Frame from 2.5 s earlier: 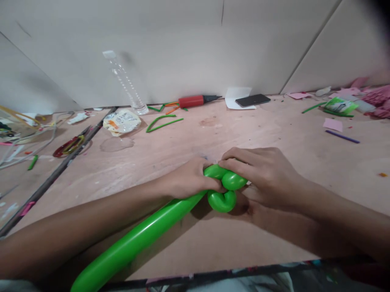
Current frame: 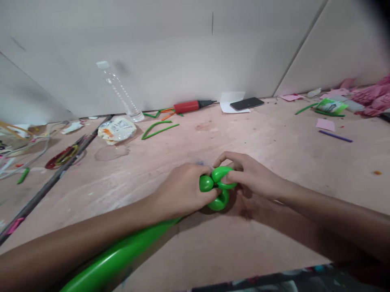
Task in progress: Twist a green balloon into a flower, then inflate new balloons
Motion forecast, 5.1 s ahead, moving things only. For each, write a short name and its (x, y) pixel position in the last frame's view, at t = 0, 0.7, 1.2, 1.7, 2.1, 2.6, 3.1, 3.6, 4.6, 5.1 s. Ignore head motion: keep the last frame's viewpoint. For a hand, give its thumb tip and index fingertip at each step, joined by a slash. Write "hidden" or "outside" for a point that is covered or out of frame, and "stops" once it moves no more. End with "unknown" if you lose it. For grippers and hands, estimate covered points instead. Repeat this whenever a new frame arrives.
long green twisting balloon: (204, 191) (201, 192) (199, 188) (197, 192) (231, 184) (236, 157) (228, 167) (230, 171) (240, 169) (240, 167)
left hand: (216, 190)/(210, 191) (221, 175)/(220, 161) (213, 165)/(219, 159) (208, 162)/(206, 152) (194, 155)/(193, 146) (193, 151)/(190, 151) (206, 160)/(202, 151) (203, 157)/(208, 155) (224, 189)/(217, 143) (225, 177)/(211, 143)
right hand: (224, 181)/(218, 175) (222, 155)/(218, 176) (226, 182)/(214, 164) (202, 212)/(190, 212) (214, 193)/(210, 167) (208, 205)/(208, 213) (215, 168)/(213, 167) (218, 176)/(212, 169) (226, 174)/(219, 168) (224, 170)/(219, 153)

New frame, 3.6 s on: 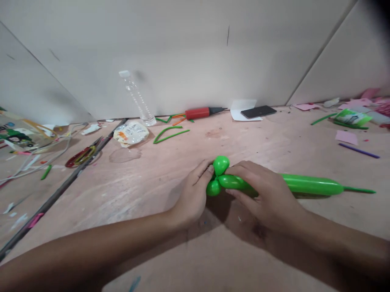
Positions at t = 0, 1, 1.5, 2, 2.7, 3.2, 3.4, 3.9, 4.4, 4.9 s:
long green twisting balloon: (244, 182) (255, 182) (255, 179) (258, 179) (257, 182) (255, 187) (255, 187) (253, 189) (250, 190) (249, 191)
left hand: (216, 166)/(221, 164) (238, 202)/(232, 154) (238, 189)/(225, 152) (238, 186)/(228, 155) (227, 176)/(227, 178) (226, 183)/(227, 174) (222, 187)/(226, 179) (231, 188)/(226, 181) (228, 181)/(229, 179) (234, 184)/(229, 182)
right hand: (231, 187)/(225, 179) (239, 185)/(232, 178) (238, 181)/(232, 163) (246, 179)/(238, 151) (240, 187)/(236, 177) (239, 196)/(232, 179) (241, 196)/(232, 181) (240, 199)/(231, 185) (245, 198)/(234, 191) (245, 201)/(230, 194)

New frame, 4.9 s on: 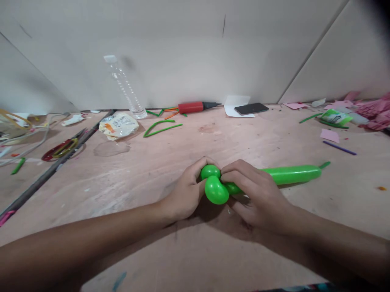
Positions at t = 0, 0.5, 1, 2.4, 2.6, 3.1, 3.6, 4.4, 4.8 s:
long green twisting balloon: (239, 185) (247, 180) (246, 174) (252, 182) (253, 182) (250, 190) (252, 193) (250, 209) (251, 193)
left hand: (224, 178)/(219, 176) (223, 181)/(227, 172) (224, 173)/(215, 175) (223, 180)/(223, 169) (221, 184)/(221, 174) (220, 190)/(224, 180) (228, 193)/(229, 181) (234, 190)/(218, 185) (233, 186)/(228, 184)
right hand: (234, 194)/(220, 188) (235, 187)/(226, 178) (239, 180)/(231, 172) (236, 177)/(227, 160) (236, 176)/(228, 160) (235, 187)/(221, 176) (236, 185)/(231, 182) (237, 179)/(231, 187) (239, 183)/(226, 173)

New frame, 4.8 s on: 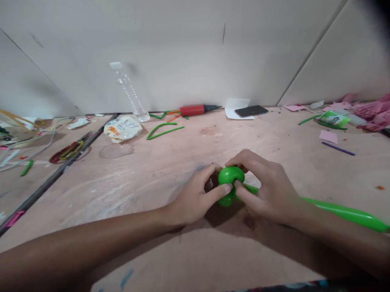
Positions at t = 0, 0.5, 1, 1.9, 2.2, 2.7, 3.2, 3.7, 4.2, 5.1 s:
long green twisting balloon: (252, 191) (249, 205) (250, 201) (246, 175) (244, 175) (249, 182) (249, 184) (251, 181) (246, 180) (243, 182)
left hand: (235, 185)/(229, 183) (235, 186)/(223, 190) (237, 185)/(225, 185) (210, 159)/(211, 168) (209, 160)/(214, 159) (222, 171)/(222, 168) (221, 176)/(222, 176) (225, 173)/(218, 172) (221, 172)/(218, 172) (228, 184)/(226, 180)
right hand: (241, 182)/(228, 172) (235, 178)/(229, 180) (237, 178)/(234, 182) (240, 181)/(237, 172) (237, 183)/(231, 173) (236, 183)/(225, 177) (236, 185)/(224, 180) (232, 177)/(234, 178) (229, 175)/(227, 180) (232, 178)/(226, 172)

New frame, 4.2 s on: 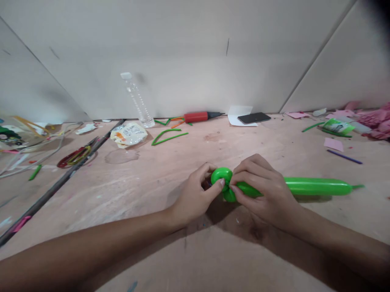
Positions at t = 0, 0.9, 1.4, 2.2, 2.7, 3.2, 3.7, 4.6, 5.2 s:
long green twisting balloon: (253, 188) (250, 191) (253, 186) (245, 178) (239, 180) (230, 173) (216, 161) stops
left hand: (227, 180)/(224, 180) (235, 192)/(232, 188) (229, 177)/(226, 183) (229, 185)/(236, 167) (235, 185)/(226, 180) (228, 183)/(219, 166) (210, 165)/(205, 162) (205, 165)/(204, 164) (205, 163)/(205, 164)
right hand: (235, 183)/(234, 189) (238, 186)/(232, 180) (242, 184)/(223, 170) (237, 185)/(238, 180) (237, 187)/(243, 189) (235, 181)/(238, 172) (223, 164)/(225, 166) (223, 163)/(222, 168) (222, 164)/(221, 168)

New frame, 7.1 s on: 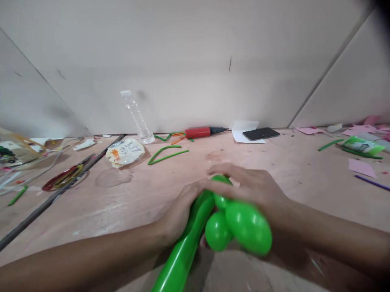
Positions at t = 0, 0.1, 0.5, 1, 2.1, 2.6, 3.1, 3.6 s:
long green twisting balloon: (210, 209) (207, 213) (204, 220) (204, 222) (233, 233) (194, 210) (220, 201) (196, 213)
left hand: (210, 183)/(225, 202) (204, 181)/(225, 193) (227, 214)/(223, 184) (236, 222)/(232, 205) (223, 244)/(218, 255) (221, 198)/(221, 199) (216, 205)/(209, 208) (225, 199)/(223, 207)
right hand: (221, 199)/(201, 185) (220, 206)/(194, 190) (223, 209)/(197, 181) (234, 199)/(223, 195) (248, 257)/(258, 257) (232, 206)/(215, 177) (228, 194)/(245, 213) (236, 193)/(215, 184)

